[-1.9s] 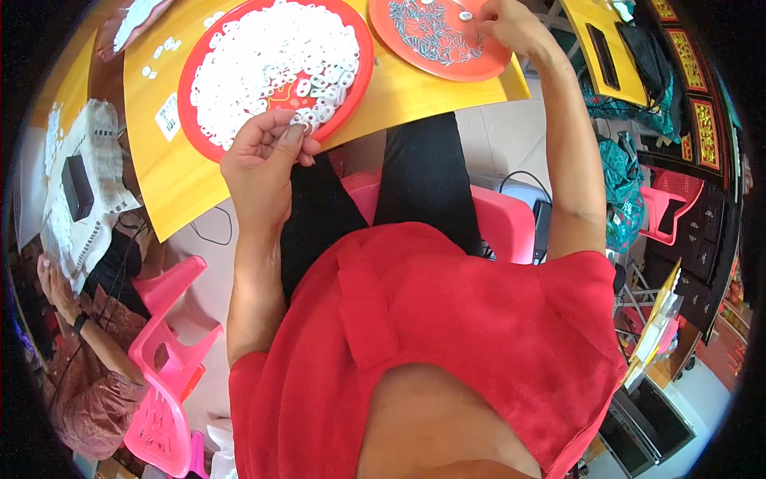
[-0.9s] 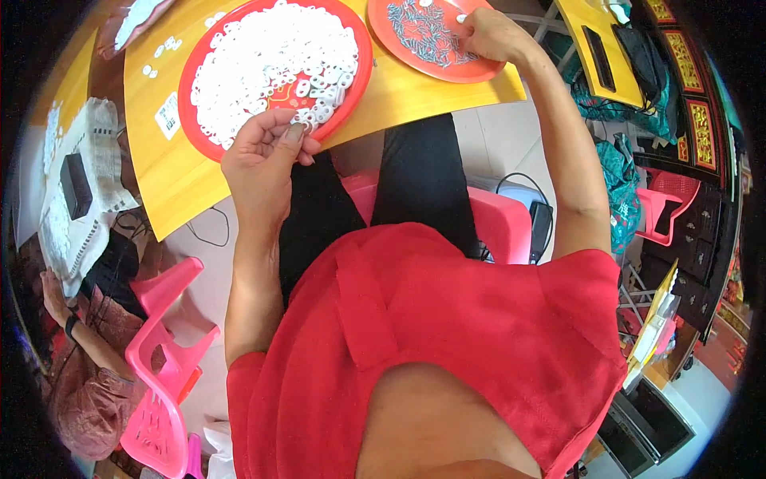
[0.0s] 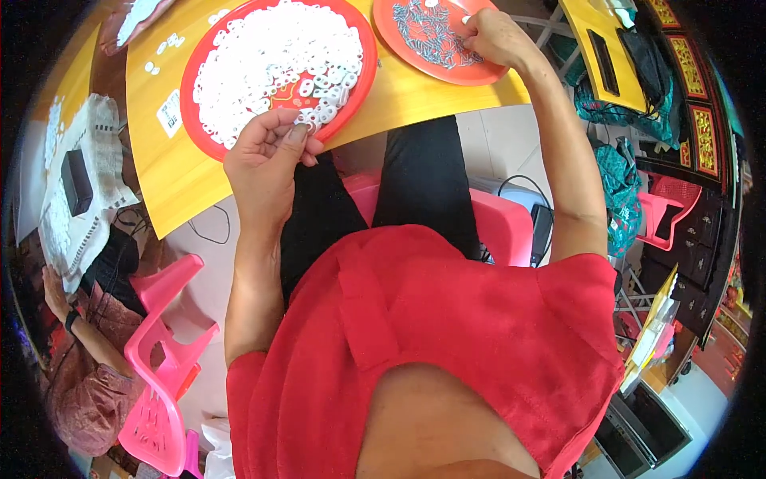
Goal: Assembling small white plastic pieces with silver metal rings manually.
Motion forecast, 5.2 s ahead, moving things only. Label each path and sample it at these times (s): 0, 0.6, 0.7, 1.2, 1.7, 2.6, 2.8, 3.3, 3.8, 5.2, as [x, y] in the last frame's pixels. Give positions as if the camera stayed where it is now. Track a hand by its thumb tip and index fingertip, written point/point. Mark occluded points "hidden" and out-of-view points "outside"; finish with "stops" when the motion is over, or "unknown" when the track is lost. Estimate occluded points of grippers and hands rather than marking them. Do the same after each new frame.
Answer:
small white plastic looped insert: [308, 126] [308, 124] [307, 125] [303, 113] [325, 121] [335, 129] [323, 123] [295, 108] [284, 106] [319, 118]
small silver metal pin: hidden hidden [478, 36] [377, 66] [331, 108] [337, 125] hidden hidden hidden hidden
left hand: [304, 126]/[300, 113] [306, 125]/[304, 112] [305, 125]/[302, 110] [301, 118]/[301, 102] [322, 122]/[326, 109] [333, 131]/[339, 119] [331, 133]/[336, 121] [295, 114]/[294, 94] [285, 111]/[284, 95] [316, 125]/[319, 109]
right hand: [474, 38]/[476, 35] [476, 39]/[484, 38] [482, 34]/[485, 38] [392, 60]/[376, 51] [346, 96]/[333, 101] [341, 118]/[339, 121] [340, 123]/[339, 125] [325, 78]/[321, 75] [317, 77]/[314, 73] [358, 103]/[343, 90]

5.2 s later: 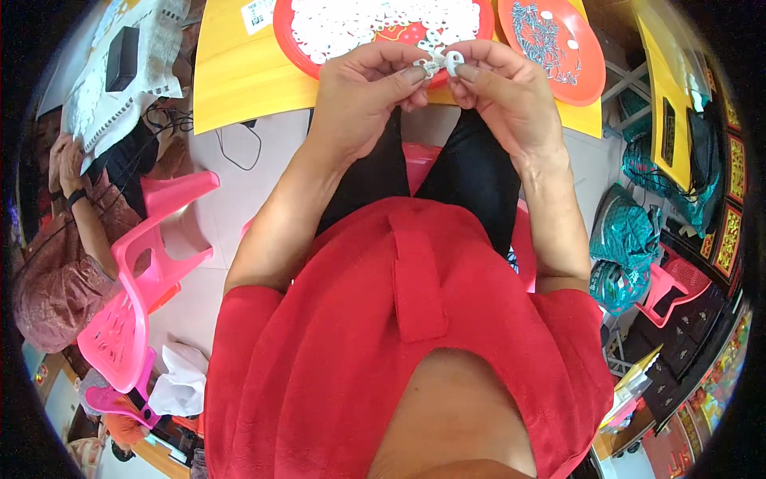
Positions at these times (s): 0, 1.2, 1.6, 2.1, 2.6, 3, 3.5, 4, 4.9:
small white plastic looped insert: [426, 67] [434, 82] [434, 84] [439, 90] hidden hidden hidden hidden hidden
small white plastic housing: [454, 62] [444, 77] [442, 80] [443, 88] [445, 92] [444, 96] [446, 73] [515, 53] [531, 41]
left hand: [421, 72]/[429, 59] [438, 82]/[445, 66] [439, 88]/[447, 62] [442, 94]/[454, 66] [447, 99]/[451, 75] [447, 100]/[450, 80] [448, 81]/[454, 58] unknown
right hand: [468, 69]/[456, 53] [458, 78]/[451, 63] [457, 83]/[452, 66] [456, 86]/[452, 77] [459, 87]/[454, 77] [458, 90]/[452, 82] [470, 74]/[460, 65] [534, 63]/[522, 44] [552, 53]/[542, 35]

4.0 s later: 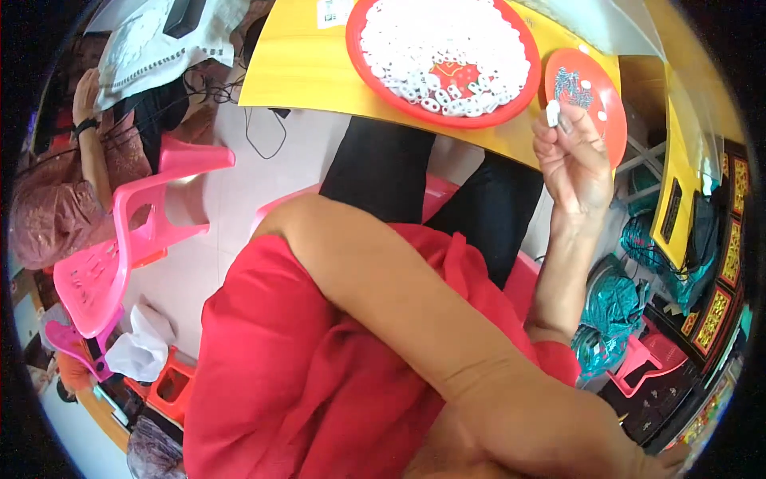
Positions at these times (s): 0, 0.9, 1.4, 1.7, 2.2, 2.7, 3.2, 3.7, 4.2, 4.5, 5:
small white plastic housing: [553, 114] [569, 107] [567, 107] [560, 105] [517, 112] [476, 121] [473, 117] [468, 125] [480, 115] [477, 117] [485, 115]
left hand: outside [344, 32]/[474, 33] unknown
right hand: [567, 126]/[561, 107] [584, 121]/[579, 103] [582, 118]/[576, 100] [572, 119]/[567, 99] [540, 119]/[532, 106] [490, 129]/[487, 117] [489, 120]/[481, 111] [476, 130]/[471, 125] [491, 121]/[485, 111] [489, 124]/[482, 110] [494, 120]/[488, 110]

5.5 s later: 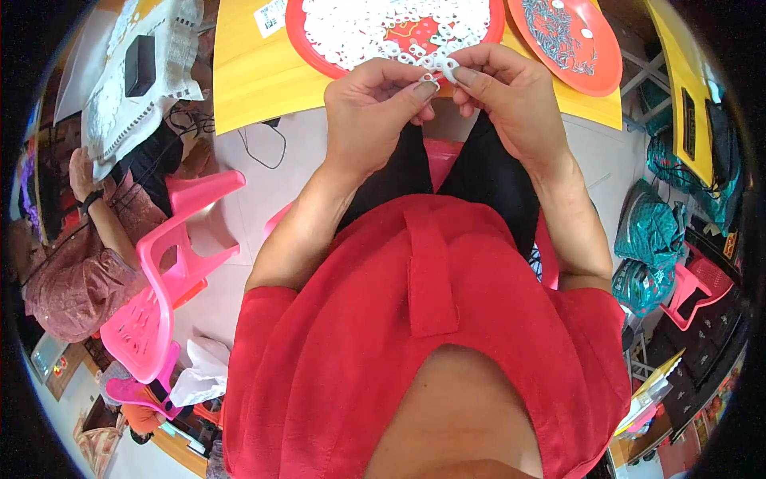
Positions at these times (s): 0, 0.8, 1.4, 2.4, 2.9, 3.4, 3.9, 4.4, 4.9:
small white plastic looped insert: [430, 81] [435, 81] [434, 83] [433, 83] [435, 84] [435, 90] [440, 103] [439, 102] [433, 90]
small white plastic housing: [450, 69] [450, 74] [452, 74] [452, 71] [444, 78] [441, 85] [442, 101] [440, 100] [435, 88]
left hand: [427, 85]/[428, 74] [435, 82]/[436, 78] [436, 87]/[437, 81] [432, 86]/[434, 80] [435, 87]/[436, 78] [440, 93]/[442, 72] [444, 111]/[450, 85] [442, 106]/[442, 86] [432, 106]/[440, 76]
right hand: [464, 72]/[453, 63] [472, 70]/[452, 66] [462, 76]/[452, 69] [465, 74]/[453, 62] [457, 80]/[447, 74] [458, 85]/[448, 78] [455, 95]/[449, 93] [451, 92]/[445, 92] [453, 101]/[452, 86]

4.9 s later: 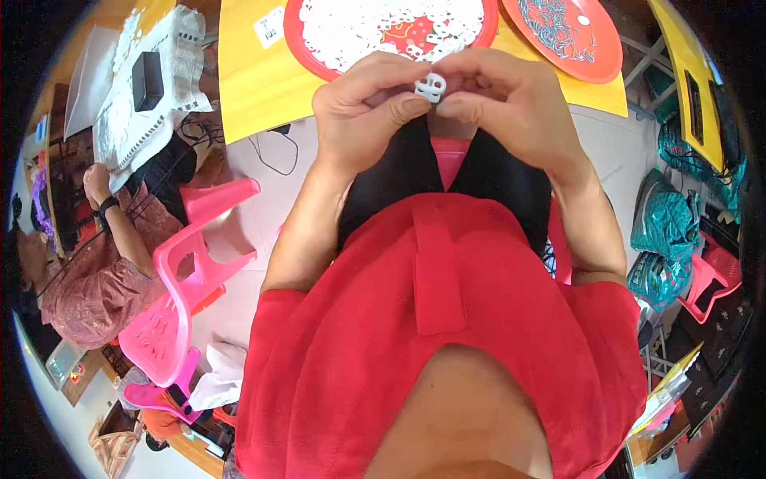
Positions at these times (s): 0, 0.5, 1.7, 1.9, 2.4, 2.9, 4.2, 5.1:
small white plastic looped insert: [430, 90] [436, 100] [443, 96] [445, 93] [434, 76] outside hidden hidden
small white plastic housing: [431, 87] [438, 98] [443, 94] [445, 92] [434, 75] outside hidden hidden
left hand: [431, 106]/[435, 75] [432, 115]/[432, 81] [435, 101]/[438, 88] [435, 98]/[440, 84] [430, 90]/[432, 62] [419, 101]/[419, 76] [418, 93]/[418, 74] [419, 88]/[417, 72]
right hand: [450, 99]/[448, 84] [458, 116]/[460, 91] [456, 103]/[443, 91] [455, 99]/[444, 85] [456, 74]/[439, 62] outside [587, 41]/[584, 40] [579, 54]/[578, 46]

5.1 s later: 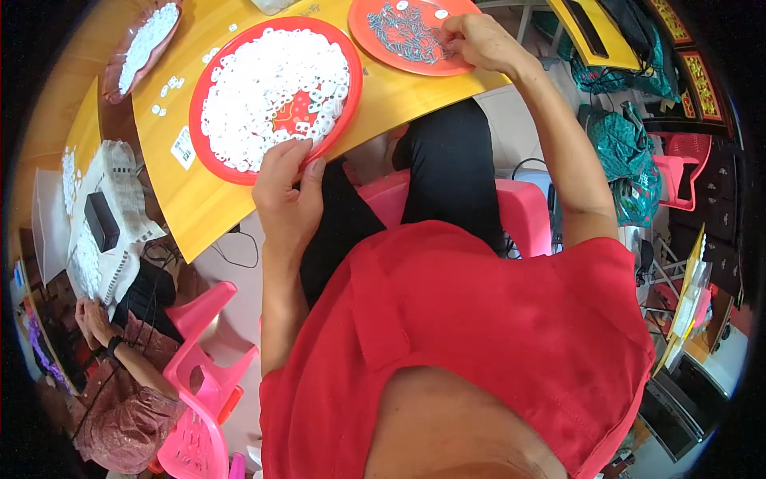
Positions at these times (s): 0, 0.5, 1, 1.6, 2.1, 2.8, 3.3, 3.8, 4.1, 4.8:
left hand: [320, 157]/[311, 145] [321, 161]/[313, 145] [320, 161]/[312, 145] [317, 163]/[309, 147] [328, 234]/[326, 232] [296, 160]/[305, 161] [296, 176]/[305, 176] [282, 192]/[289, 190] [300, 224]/[296, 217] [262, 148]/[261, 140]
right hand: [454, 46]/[450, 39] [441, 45]/[443, 44] [452, 42]/[450, 44] [443, 44]/[438, 38] [459, 23]/[451, 18] [466, 20]/[468, 24] [463, 14]/[468, 19] [456, 21]/[456, 21] [447, 26]/[445, 26] [445, 3]/[441, 3]

